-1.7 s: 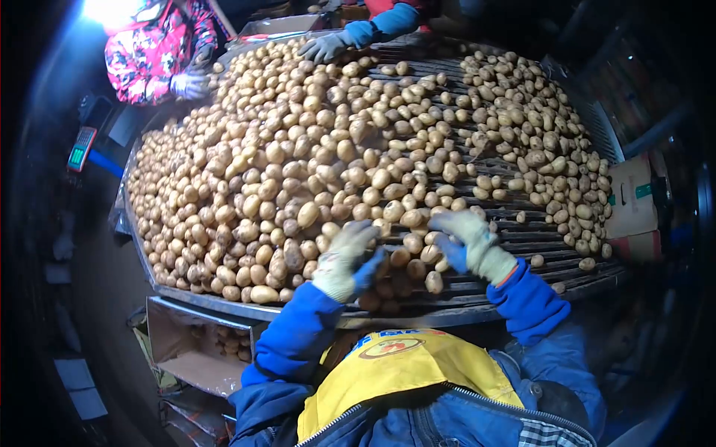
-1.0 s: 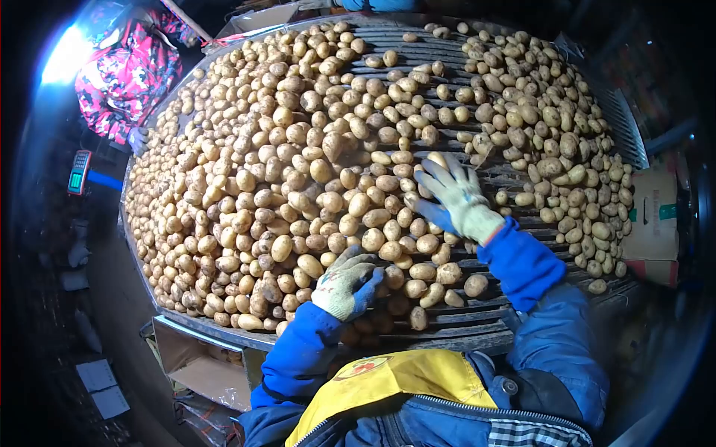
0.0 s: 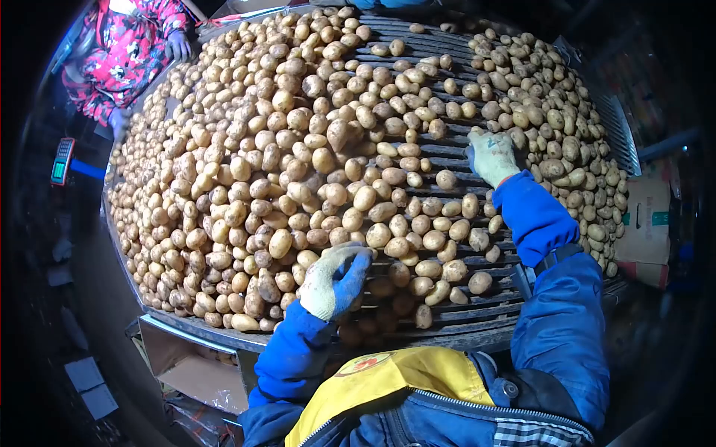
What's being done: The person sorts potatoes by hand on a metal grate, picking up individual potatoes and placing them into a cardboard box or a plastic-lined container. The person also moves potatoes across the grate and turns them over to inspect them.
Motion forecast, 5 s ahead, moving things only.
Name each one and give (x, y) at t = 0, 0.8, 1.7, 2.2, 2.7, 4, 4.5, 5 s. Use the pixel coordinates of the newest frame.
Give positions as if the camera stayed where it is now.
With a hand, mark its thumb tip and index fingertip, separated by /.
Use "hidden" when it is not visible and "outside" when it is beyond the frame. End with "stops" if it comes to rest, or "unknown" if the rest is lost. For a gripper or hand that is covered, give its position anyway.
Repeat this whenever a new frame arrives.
small round potato: hidden hidden hidden hidden (365, 240) (337, 279) (340, 283) (359, 265)
left hand: (365, 258)/(366, 250) (375, 223)/(391, 219) (354, 211)/(380, 213) (345, 226)/(372, 228) (348, 217)/(366, 204) (321, 263)/(332, 238) (338, 246)/(360, 242) (340, 217)/(375, 218)
right hand: (471, 149)/(475, 144) (453, 150)/(462, 132) (427, 130)/(424, 119) (430, 136)/(427, 128) (394, 178)/(395, 163) (442, 196)/(437, 171) (441, 178)/(431, 160) (384, 203)/(383, 176)

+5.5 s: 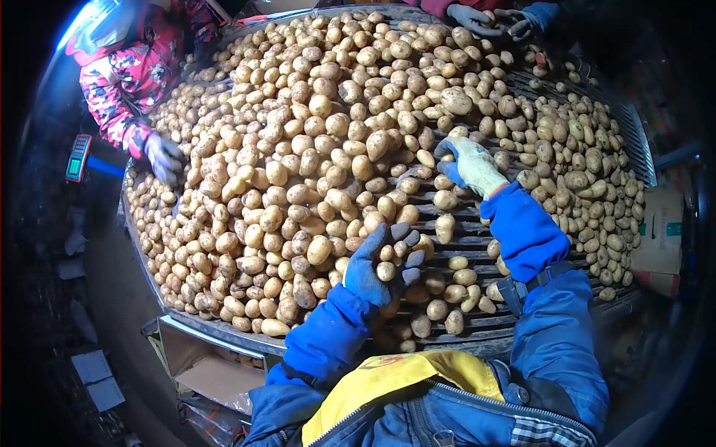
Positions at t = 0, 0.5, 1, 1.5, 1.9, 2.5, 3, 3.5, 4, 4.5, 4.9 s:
small round potato: (386, 270) (379, 278) (361, 283) (345, 294) (269, 375) (190, 411) hidden hidden hidden hidden hidden
small round potato: (387, 254) (380, 263) (358, 266) (333, 279) (255, 369) (185, 414) hidden hidden hidden hidden hidden
small oval potato: hidden (390, 245) (362, 246) (326, 258) (242, 356) (177, 412) hidden hidden hidden hidden hidden
small blemished potato: (401, 249) (393, 263) (374, 266) (362, 269) (264, 355) (180, 401) hidden hidden hidden hidden hidden
round yellow potato: hidden hidden hidden hidden hidden hidden hidden hidden (394, 263) (400, 282) (394, 295)
left hand: (378, 227)/(405, 227) (372, 231)/(402, 233) (342, 234)/(382, 235) (308, 257)/(342, 238) (229, 357)/(241, 346) (175, 418)/(175, 408) (177, 341)/(172, 329) (374, 318)/(390, 284) (401, 284)/(396, 268) (380, 256)/(402, 253) (377, 252)/(397, 253)
right hand: (441, 166)/(442, 151) (398, 205)/(397, 183) (389, 177)/(401, 165) (396, 238)/(396, 218) (345, 317)/(327, 300) (344, 318)/(321, 301) (336, 330)/(319, 310) (450, 338)/(448, 315) (464, 239)/(457, 218) (430, 172)/(436, 138) (446, 154)/(433, 125)

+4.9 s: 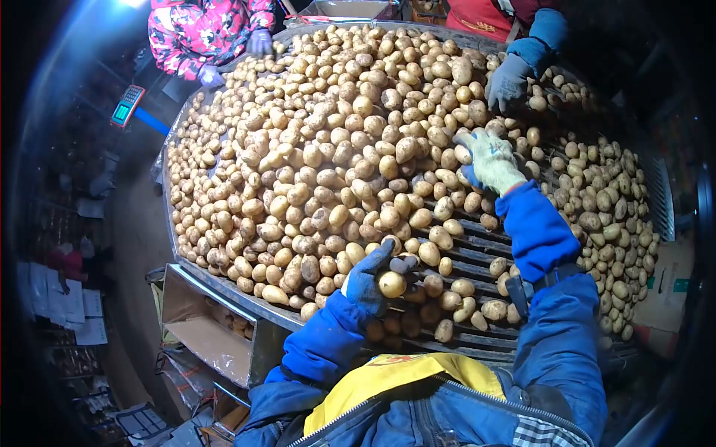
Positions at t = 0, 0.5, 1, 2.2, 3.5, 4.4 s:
round yellow potato: (392, 284) (394, 285) (340, 296) hidden hidden hidden
large mottled potato: (464, 152) (403, 252) (336, 262) hidden hidden hidden
smooth brown potato: hidden hidden hidden hidden (446, 306) (438, 288)
left hand: (384, 240)/(403, 245) (378, 232)/(424, 244) (303, 249)/(363, 246) (214, 413)/(214, 414) (450, 303)/(450, 292) (443, 256)/(455, 268)
right hand: (467, 169)/(460, 140) (412, 274)/(395, 222) (409, 231)/(409, 201) (314, 289)/(299, 259) (527, 265)/(540, 245) (513, 239)/(518, 226)

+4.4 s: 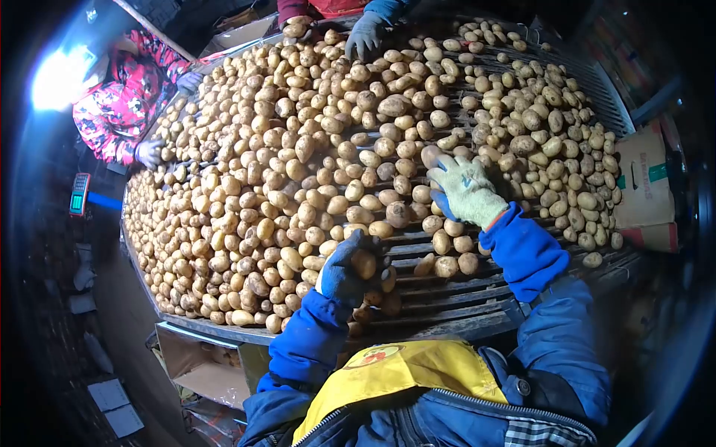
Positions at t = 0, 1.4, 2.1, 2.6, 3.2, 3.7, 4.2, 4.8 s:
smooth brown potato: (364, 264) (359, 275) (350, 261) (272, 314) (205, 376) hidden hidden hidden
dark scabby potato: hidden hidden (431, 186) (297, 310) hidden hidden hidden hidden
large rough potato: hidden hidden (417, 157) (270, 287) hidden hidden hidden hidden
left hand: (355, 233)/(375, 240) (351, 236)/(373, 240) (331, 230)/(357, 228) (251, 304)/(265, 282) (207, 384)/(209, 373) (262, 288)/(271, 270) (389, 260)/(407, 226) (399, 243)/(399, 225)
right hand: (435, 192)/(437, 178) (415, 190)/(414, 161) (439, 172)/(421, 162) (279, 302)/(270, 262) (197, 372)/(185, 348) (389, 280)/(390, 256) (428, 270)/(432, 244) (461, 158)/(479, 134)

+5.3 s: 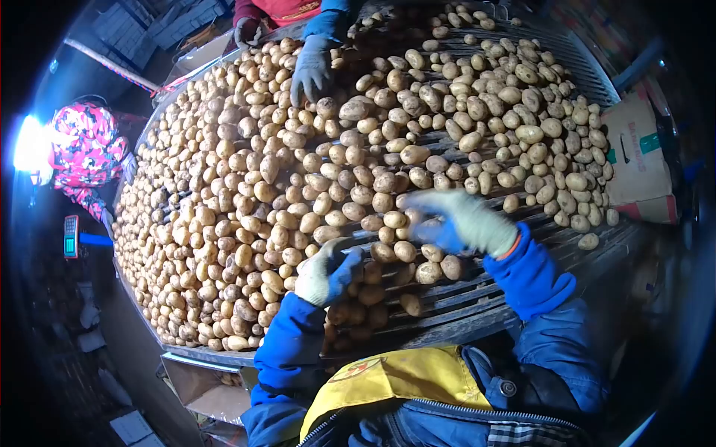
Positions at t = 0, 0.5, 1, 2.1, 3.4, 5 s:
round dirt-patched potato: hidden (328, 279) (337, 294) (321, 260) (271, 304) (203, 397)
large oblong tan potato: hidden hidden hidden (333, 149) (266, 275) (205, 387)
medium brown potato: hidden hidden hidden hidden (307, 105) (208, 383)
left hand: (354, 256)/(350, 245) (294, 250)/(326, 248) (316, 254)/(333, 256) (288, 230)/(320, 218) (237, 270)/(275, 256) (205, 403)/(211, 382)
right hand: (418, 228)/(410, 200) (424, 168)/(414, 151) (424, 186)/(413, 160) (328, 162)/(333, 134) (313, 123)/(302, 106) (209, 379)/(192, 381)

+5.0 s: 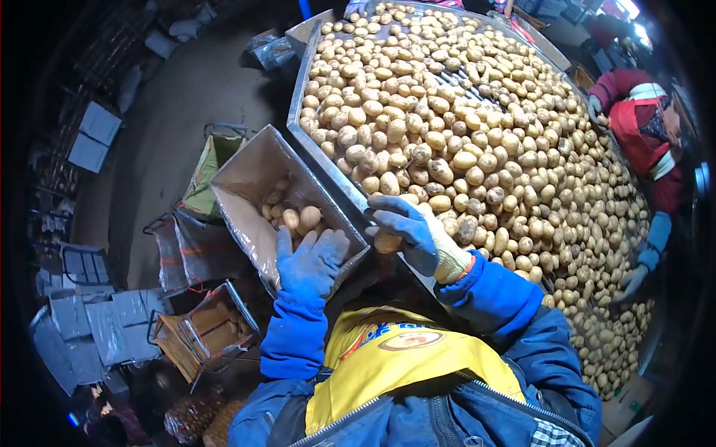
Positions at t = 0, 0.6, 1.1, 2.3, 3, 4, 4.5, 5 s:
long yellow potato: hidden hidden hidden (582, 296) (554, 304) (554, 311) stops
left hand: (291, 229)/(320, 220) (295, 195)/(302, 189) (546, 295)/(564, 275) (537, 310)/(558, 296) (566, 270)/(565, 278) (562, 282)/(560, 286) stops
right hand: (385, 235)/(369, 216) (514, 267)/(528, 247) (555, 347)/(577, 337) (555, 340)/(571, 323) (567, 307)/(580, 286) (583, 364)/(591, 360) (586, 353)/(587, 349) (564, 348)/(573, 353)

